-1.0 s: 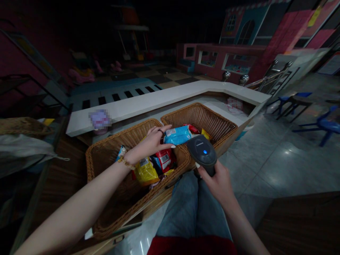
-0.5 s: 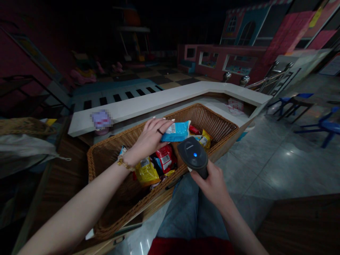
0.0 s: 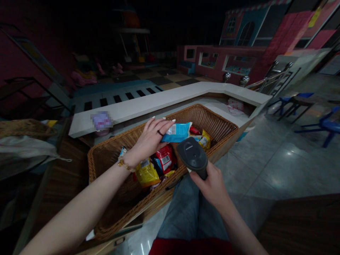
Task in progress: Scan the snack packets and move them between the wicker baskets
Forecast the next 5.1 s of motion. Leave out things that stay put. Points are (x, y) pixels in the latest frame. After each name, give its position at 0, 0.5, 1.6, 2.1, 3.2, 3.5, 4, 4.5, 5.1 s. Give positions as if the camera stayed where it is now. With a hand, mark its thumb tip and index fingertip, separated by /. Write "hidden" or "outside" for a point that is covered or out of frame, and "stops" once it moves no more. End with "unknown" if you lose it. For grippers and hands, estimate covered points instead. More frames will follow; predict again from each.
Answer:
black barcode scanner: (193, 156) (207, 150) (215, 147) (211, 151) (196, 158) (197, 159) (200, 158) (214, 151) (229, 146)
light blue snack packet: (176, 132) (155, 134) (132, 139) stops
red snack packet: (194, 130) (194, 130) (196, 128) (183, 128) (173, 138) (172, 138) (165, 138) (147, 140) (147, 140)
left hand: (168, 141)/(175, 121) (152, 140)/(154, 118) (193, 126)/(195, 128) (176, 121)/(182, 122) (155, 145)/(177, 145) (156, 145)/(174, 147) (151, 139)/(168, 141) (146, 121)/(155, 116) (201, 138)/(197, 135)
right hand: (193, 170)/(192, 167) (205, 163)/(205, 162) (212, 159)/(211, 157) (209, 164)/(209, 162) (197, 172)/(197, 170) (198, 174)/(198, 174) (200, 172)/(199, 171) (210, 164)/(212, 166) (222, 156)/(224, 160)

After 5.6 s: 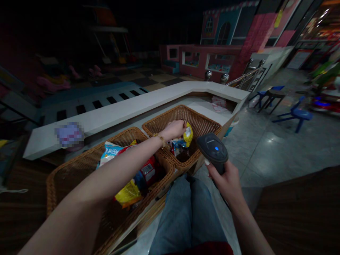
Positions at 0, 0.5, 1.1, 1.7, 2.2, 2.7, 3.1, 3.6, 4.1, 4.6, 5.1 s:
black barcode scanner: (213, 150) (187, 163) (175, 166) (180, 165) (199, 156) (211, 150) (211, 151) (205, 157) (196, 162) (185, 167) (181, 169)
yellow snack packet: (188, 134) (156, 140) (157, 141) (154, 140) (133, 184) stops
light blue snack packet: (179, 145) (179, 145) (179, 145) (179, 145) (179, 145) (179, 145) (182, 145) (165, 145) (161, 153) (155, 143) (155, 142)
left hand: (184, 130)/(184, 131) (148, 136)/(146, 130) (146, 138)/(153, 131) (144, 136)/(149, 128) (133, 125)/(135, 124) (175, 140)/(178, 135) (180, 140)/(181, 141) (156, 139)/(158, 139) (155, 164)/(161, 154) (150, 155)/(158, 142) (149, 155)/(158, 143)
right hand: (207, 162)/(210, 166) (187, 180)/(187, 177) (176, 183)/(176, 181) (180, 182)/(179, 178) (195, 173)/(198, 175) (206, 163)/(207, 166) (206, 163)/(207, 166) (201, 172)/(203, 173) (194, 178)/(195, 178) (186, 184)/(186, 182) (182, 185)/(181, 182)

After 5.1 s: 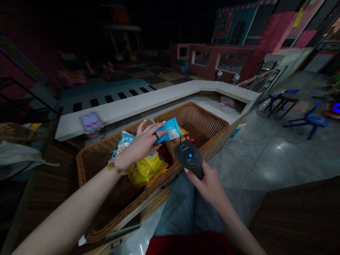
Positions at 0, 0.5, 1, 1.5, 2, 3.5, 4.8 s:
black barcode scanner: (189, 157) (191, 156) (203, 150) (211, 147) (210, 148) (195, 156) (203, 152)
light blue snack packet: (167, 131) (167, 131) (142, 141) hidden hidden (105, 161) (105, 161)
yellow snack packet: (183, 132) (183, 132) (183, 132) (183, 132) (182, 130) (174, 133) (137, 149)
left hand: (160, 143)/(168, 133) (160, 142)/(168, 132) (143, 135)/(146, 125) (178, 129)/(186, 126) (177, 126)/(179, 129) (165, 147)/(173, 135) (130, 161)/(135, 148)
right hand: (189, 170)/(189, 168) (191, 171)/(191, 169) (202, 164)/(202, 163) (208, 159)/(208, 158) (208, 159)/(207, 160) (195, 170)/(194, 169) (202, 166)/(203, 166)

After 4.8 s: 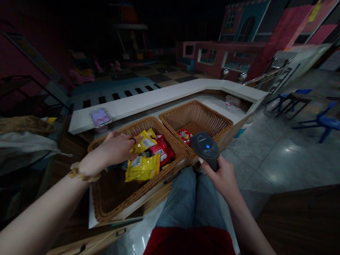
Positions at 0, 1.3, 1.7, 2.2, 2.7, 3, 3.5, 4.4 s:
black barcode scanner: (205, 148) (218, 142) (215, 145) (202, 151) (197, 151) (196, 151) (190, 152) (193, 153)
yellow snack packet: (142, 142) hidden (126, 145) stops
red snack packet: (185, 136) (186, 135) (180, 118) (171, 135) (176, 134) (174, 133) (174, 129) (174, 128)
left hand: (135, 154)/(140, 142) (184, 131)/(186, 131) (175, 121)/(177, 117) (169, 147)/(173, 131) (173, 144)/(174, 127) (171, 145)/(171, 125) (167, 140)/(169, 116) (167, 139)/(172, 124)
right hand: (204, 162)/(205, 162) (213, 151)/(215, 155) (211, 156)/(211, 156) (201, 164)/(200, 162) (196, 164)/(195, 162) (195, 165)/(194, 163) (191, 166)/(189, 165) (194, 167)/(192, 166)

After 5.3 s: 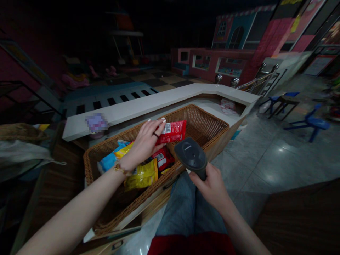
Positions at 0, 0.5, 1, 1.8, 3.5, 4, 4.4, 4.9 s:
black barcode scanner: (191, 156) (198, 154) (206, 141) (218, 183) (181, 164) (181, 162) (184, 161) (181, 162)
red snack packet: (172, 132) (156, 136) (156, 146) (156, 146) (157, 138) (157, 136) (158, 137) (161, 144)
left hand: (164, 143)/(168, 121) (151, 146)/(153, 128) (148, 173)/(146, 151) (151, 166)/(143, 145) (152, 148)/(147, 123) (153, 148)/(148, 122) (155, 150)/(153, 126) (158, 152)/(161, 142)
right hand: (192, 171)/(190, 169) (197, 169)/(197, 168) (200, 155)/(203, 152) (206, 198)/(214, 198) (174, 177)/(176, 176) (176, 176)/(178, 179) (176, 173)/(177, 172) (175, 175)/(176, 173)

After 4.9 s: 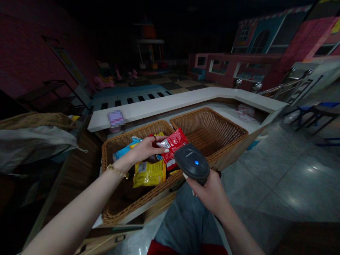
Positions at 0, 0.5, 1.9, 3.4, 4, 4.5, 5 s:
black barcode scanner: (192, 164) (191, 164) (196, 162) (196, 165) (192, 162) (192, 162) (210, 161)
yellow snack packet: (149, 174) (149, 174) (149, 174) (166, 137) (164, 139) (165, 139) (175, 131)
red snack packet: (173, 142) (171, 139) (171, 132) (208, 150) stops
left hand: (169, 151)/(172, 141) (167, 140)/(166, 140) (163, 130)/(167, 131) (168, 141)/(164, 131) (168, 142)/(164, 132) (168, 143)/(165, 133) (174, 127)/(174, 125)
right hand: (185, 176)/(185, 175) (184, 176)/(185, 176) (191, 174)/(195, 178) (190, 178)/(194, 184) (187, 175)/(189, 175) (187, 175)/(191, 181) (201, 174)/(205, 182)

